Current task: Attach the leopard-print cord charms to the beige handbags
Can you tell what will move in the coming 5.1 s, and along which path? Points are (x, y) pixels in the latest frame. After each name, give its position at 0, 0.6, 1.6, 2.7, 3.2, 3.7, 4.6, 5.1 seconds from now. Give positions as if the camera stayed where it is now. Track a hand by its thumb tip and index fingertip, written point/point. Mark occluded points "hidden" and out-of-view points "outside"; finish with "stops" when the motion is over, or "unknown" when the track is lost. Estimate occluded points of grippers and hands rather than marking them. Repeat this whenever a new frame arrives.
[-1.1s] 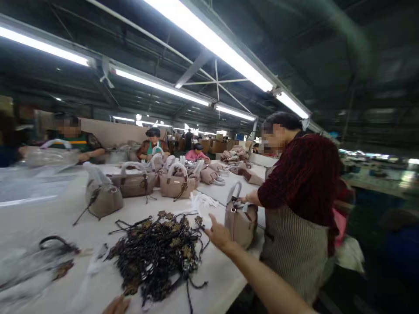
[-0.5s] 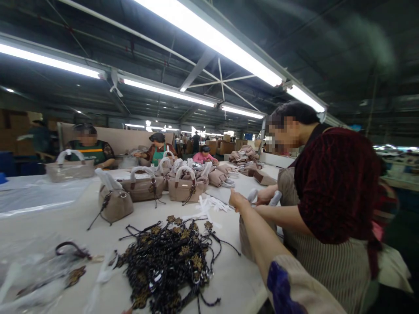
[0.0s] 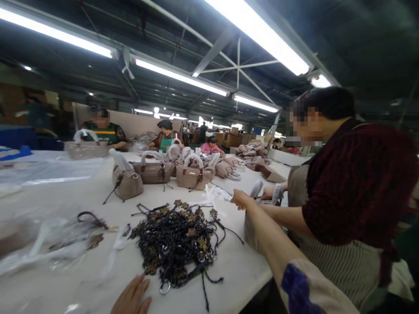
beige handbag with wrapped handles: hidden hidden hidden (240, 210) hidden hidden (265, 261) (229, 296)
left hand: (145, 294)/(149, 280) (162, 275)/(147, 248) (111, 239)/(118, 232) (137, 274)/(142, 269) (135, 275)/(142, 275) (137, 272)/(142, 273) (138, 273)/(143, 270) (123, 310)/(135, 296)
right hand: (230, 197)/(232, 195) (188, 285)/(186, 253) (202, 249)/(201, 235) (247, 206)/(251, 207) unknown

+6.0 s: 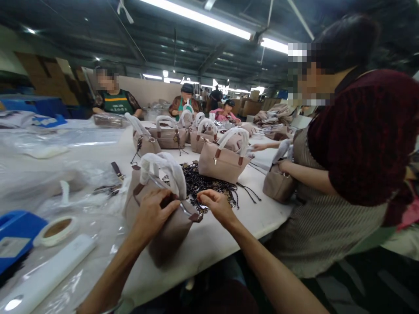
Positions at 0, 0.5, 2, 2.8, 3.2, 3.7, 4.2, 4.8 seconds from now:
beige handbag with wrapped handles: (160, 216) (178, 204) (170, 207) stops
leopard-print cord charm: hidden (219, 198) (208, 260) (193, 259) (194, 254) (193, 247) (192, 254) (197, 251)
left hand: (178, 201)/(173, 200) (190, 195)/(186, 197) (206, 242)/(210, 246) (195, 236)/(197, 246) (195, 237)/(200, 241) (194, 234)/(196, 236) (193, 234)/(194, 244) (200, 239)/(200, 239)
right hand: (204, 196)/(200, 197) (217, 201)/(216, 202) (226, 195)/(227, 197) (204, 241)/(202, 244) (206, 235)/(206, 242) (202, 231)/(202, 238) (203, 235)/(199, 241) (207, 229)/(205, 235)

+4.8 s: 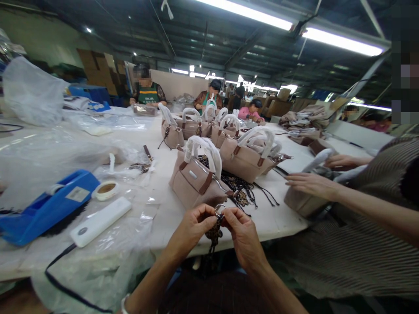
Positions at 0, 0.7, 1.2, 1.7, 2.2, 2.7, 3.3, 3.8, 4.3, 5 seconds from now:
beige handbag with wrapped handles: (198, 183) (199, 186) (193, 185) (192, 188) (192, 190) (192, 191) (195, 197) (195, 197) (194, 199) (198, 196)
leopard-print cord charm: (215, 227) (218, 209) (217, 198) (217, 199) (217, 199) (210, 196) (207, 200) (205, 200) (203, 201) (207, 201)
left hand: (219, 217)/(217, 218) (204, 182)/(206, 177) (213, 178)/(210, 181) (213, 180)/(212, 183) (211, 183)/(210, 182) (207, 184)/(210, 184) (201, 187)/(205, 183) (201, 189)/(203, 187) (201, 191)/(202, 183) (202, 190)/(205, 187)
right hand: (225, 211)/(223, 216) (229, 193)/(226, 200) (224, 178)/(225, 187) (223, 178)/(225, 187) (215, 181)/(218, 188) (206, 185)/(210, 186) (204, 190)/(211, 191) (202, 187)/(206, 190) (202, 188)/(205, 187) (202, 182)/(208, 189)

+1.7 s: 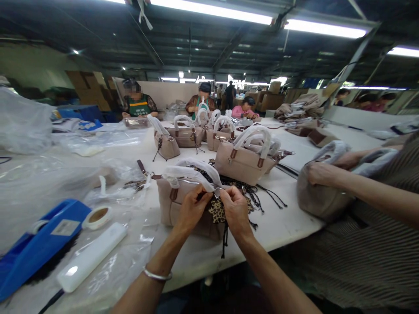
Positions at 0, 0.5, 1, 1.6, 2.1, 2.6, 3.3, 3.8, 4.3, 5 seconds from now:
beige handbag with wrapped handles: (189, 206) (189, 209) (186, 211) (189, 218) (186, 218) (187, 219) (190, 217) (190, 219) (190, 215) (197, 210)
leopard-print cord charm: (219, 210) (218, 213) (208, 212) (201, 218) (198, 220) (198, 220) (202, 220) stops
left hand: (211, 193)/(211, 196) (208, 197)/(207, 196) (204, 200)/(208, 199) (197, 205)/(203, 198) (198, 208)/(201, 203) (198, 209)/(199, 198) (199, 208)/(203, 203) (200, 210)/(204, 205) (202, 209)/(201, 206) (156, 197)/(157, 196)
right hand: (221, 190)/(225, 200) (213, 194)/(218, 202) (204, 200)/(209, 201) (202, 206)/(209, 206) (200, 203)/(205, 206) (200, 203)/(203, 202) (199, 197)/(207, 204) (207, 204)/(205, 206) (206, 203)/(210, 202) (223, 231)/(223, 218)

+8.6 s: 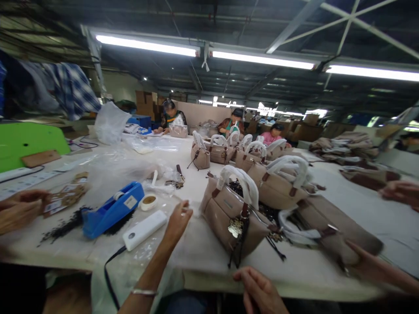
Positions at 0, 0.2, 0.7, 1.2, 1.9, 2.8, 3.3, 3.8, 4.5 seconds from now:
leopard-print cord charm: (237, 230) (237, 230) (237, 230) (243, 234) (239, 236) (243, 237) (243, 232) (246, 235) (244, 237)
left hand: (194, 209)/(189, 202) (226, 250)/(232, 250) (263, 274)/(264, 298) (251, 231)/(248, 233) (243, 235)/(242, 231) (243, 234)/(243, 232) (242, 228)/(247, 227) (243, 229)/(246, 231) (239, 225)/(242, 226)

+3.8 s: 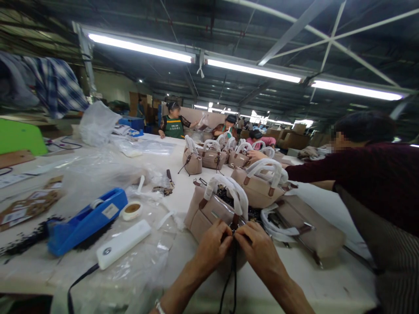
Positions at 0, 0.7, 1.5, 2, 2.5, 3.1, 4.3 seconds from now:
left hand: (229, 238)/(232, 240) (224, 234)/(227, 235) (228, 233)/(230, 234) (229, 233)/(229, 234) (228, 231)/(227, 236) (225, 233)/(227, 234) (229, 235)/(232, 231)
right hand: (239, 233)/(236, 239) (235, 238)/(232, 241) (239, 235)/(236, 240) (236, 234)/(235, 241) (234, 235)/(232, 242) (234, 234)/(230, 241) (242, 224)/(238, 220)

